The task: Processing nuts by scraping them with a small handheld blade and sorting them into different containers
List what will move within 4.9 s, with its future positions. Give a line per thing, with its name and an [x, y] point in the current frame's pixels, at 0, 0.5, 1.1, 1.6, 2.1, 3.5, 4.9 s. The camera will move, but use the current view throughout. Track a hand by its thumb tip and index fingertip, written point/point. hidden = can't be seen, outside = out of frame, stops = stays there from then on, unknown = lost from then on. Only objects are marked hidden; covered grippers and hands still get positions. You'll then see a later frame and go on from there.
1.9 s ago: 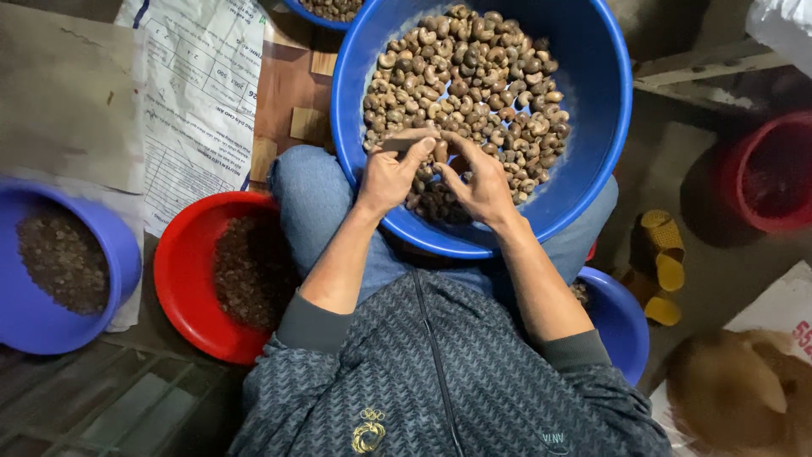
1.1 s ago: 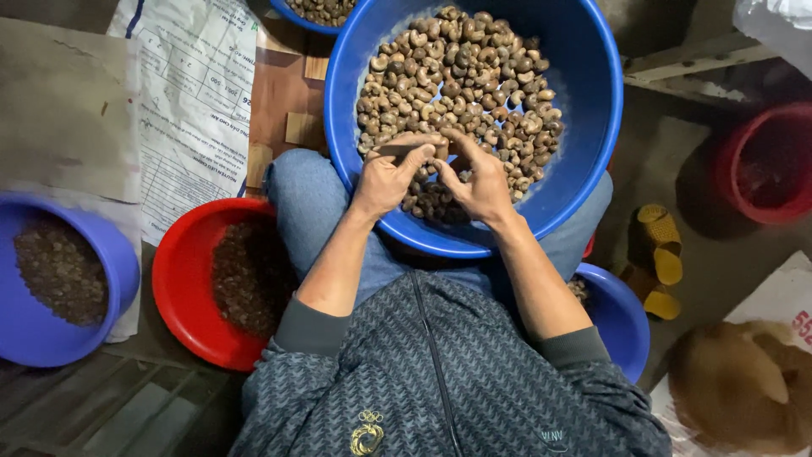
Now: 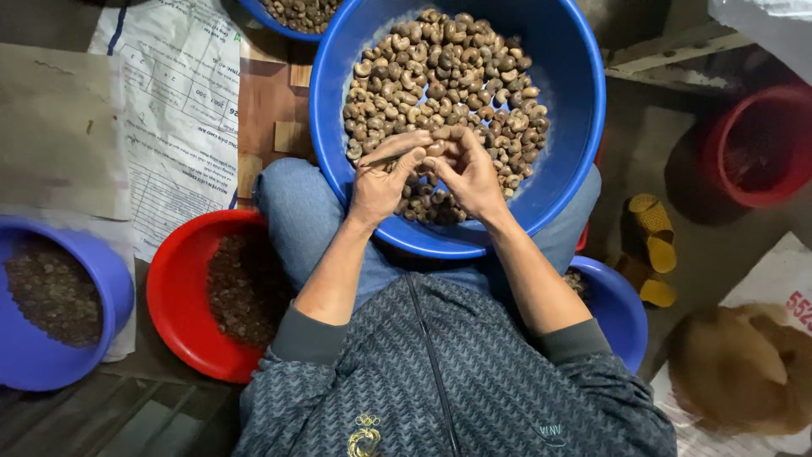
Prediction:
small dark metal blade: [391, 159] [390, 155] [389, 155] [382, 145] [371, 142] [383, 147] [379, 158]
brown cashew nut: [434, 149] [436, 145] [437, 144] [481, 152] hidden hidden hidden
brown cashew nut: hidden hidden hidden hidden hidden [438, 132] [425, 146]
left hand: [425, 150]/[429, 139] [424, 149]/[428, 139] [425, 149]/[430, 141] [409, 137]/[420, 133] [394, 134]/[401, 126] [407, 143]/[413, 139] [414, 146]/[419, 138]
right hand: [431, 161]/[439, 134] [429, 157]/[440, 134] [427, 158]/[437, 134] [471, 158]/[486, 137] [574, 292]/[580, 295] [442, 140]/[446, 120] [427, 159]/[430, 129]

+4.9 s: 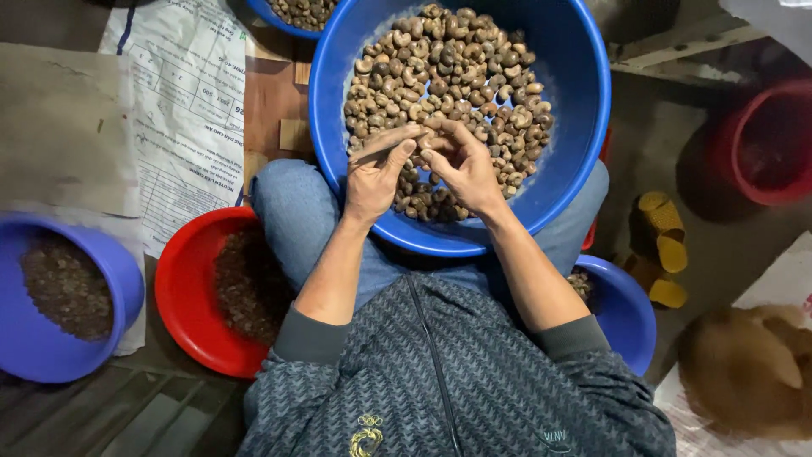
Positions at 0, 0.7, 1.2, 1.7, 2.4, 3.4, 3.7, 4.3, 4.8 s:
small dark metal blade: [378, 154] [384, 156] [381, 151] [385, 153] [387, 156] [386, 156] [376, 145] [384, 144] [374, 134]
brown cashew nut: [425, 141] [435, 137] [430, 139] [426, 147] [435, 143] [435, 141] [479, 134] hidden hidden
left hand: [413, 141]/[418, 133] [421, 147]/[425, 137] [406, 142]/[414, 134] [416, 144]/[422, 138] [424, 146]/[431, 137] [423, 148]/[430, 140] [402, 136]/[410, 129] [409, 140]/[412, 130] [399, 128]/[401, 117]
right hand: [428, 155]/[431, 124] [444, 147]/[436, 118] [431, 149]/[428, 123] [426, 157]/[428, 132] [432, 150]/[430, 122] [435, 149]/[431, 126] [474, 143]/[478, 116] [583, 298]/[600, 296] [482, 183]/[480, 155]

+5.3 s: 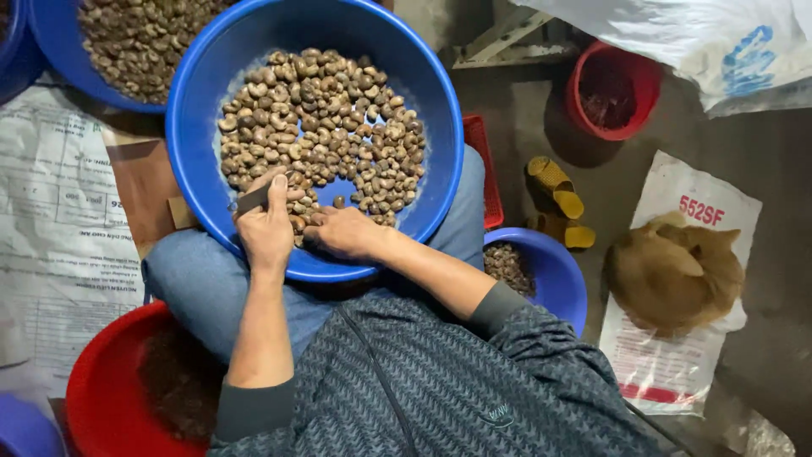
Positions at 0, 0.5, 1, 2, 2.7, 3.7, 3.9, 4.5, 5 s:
small dark metal blade: [259, 197] [278, 199] [277, 203] [287, 204] [274, 201] [287, 205] [290, 206] [289, 207] [281, 207]
left hand: [278, 178]/[283, 172] [304, 186]/[305, 181] [303, 185]/[313, 175] [317, 188]/[321, 181] [304, 189]/[310, 180] [314, 189]/[319, 179] [320, 190]/[323, 179] [321, 193]/[326, 183] [317, 190]/[320, 180]
right hand: [317, 241]/[317, 235] [327, 182]/[319, 160] [335, 187]/[323, 160] [330, 195]/[323, 163] [329, 197]/[323, 169] [333, 188]/[325, 169] [330, 189]/[325, 166] stops

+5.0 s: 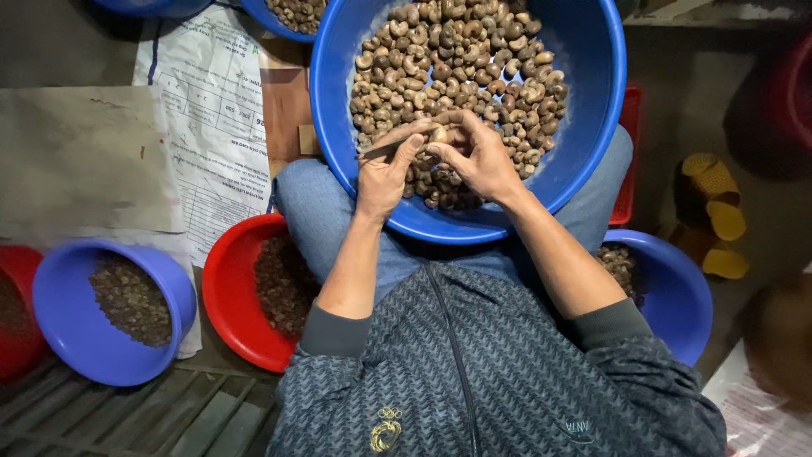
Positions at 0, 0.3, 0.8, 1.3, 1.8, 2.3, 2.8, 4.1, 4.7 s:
small dark metal blade: [387, 150] [388, 149] [386, 142] [386, 143] [376, 139] [367, 142] [376, 140] [382, 147] [382, 147]
brown cashew nut: [438, 135] [439, 133] [472, 126] hidden hidden hidden hidden hidden hidden
left hand: [425, 139]/[431, 128] [421, 136]/[428, 127] [411, 131]/[419, 124] [408, 138]/[413, 127] [396, 129]/[399, 117] [390, 132]/[394, 123] [398, 133]/[401, 123] [412, 135]/[420, 128] [413, 138]/[421, 128]
right hand: [436, 145]/[438, 119] [437, 147]/[443, 122] [463, 135]/[469, 112] [626, 235]/[636, 232] [666, 198]/[677, 188] [431, 173]/[414, 164] [431, 148]/[426, 129] [422, 145]/[425, 116] [426, 139]/[428, 111]

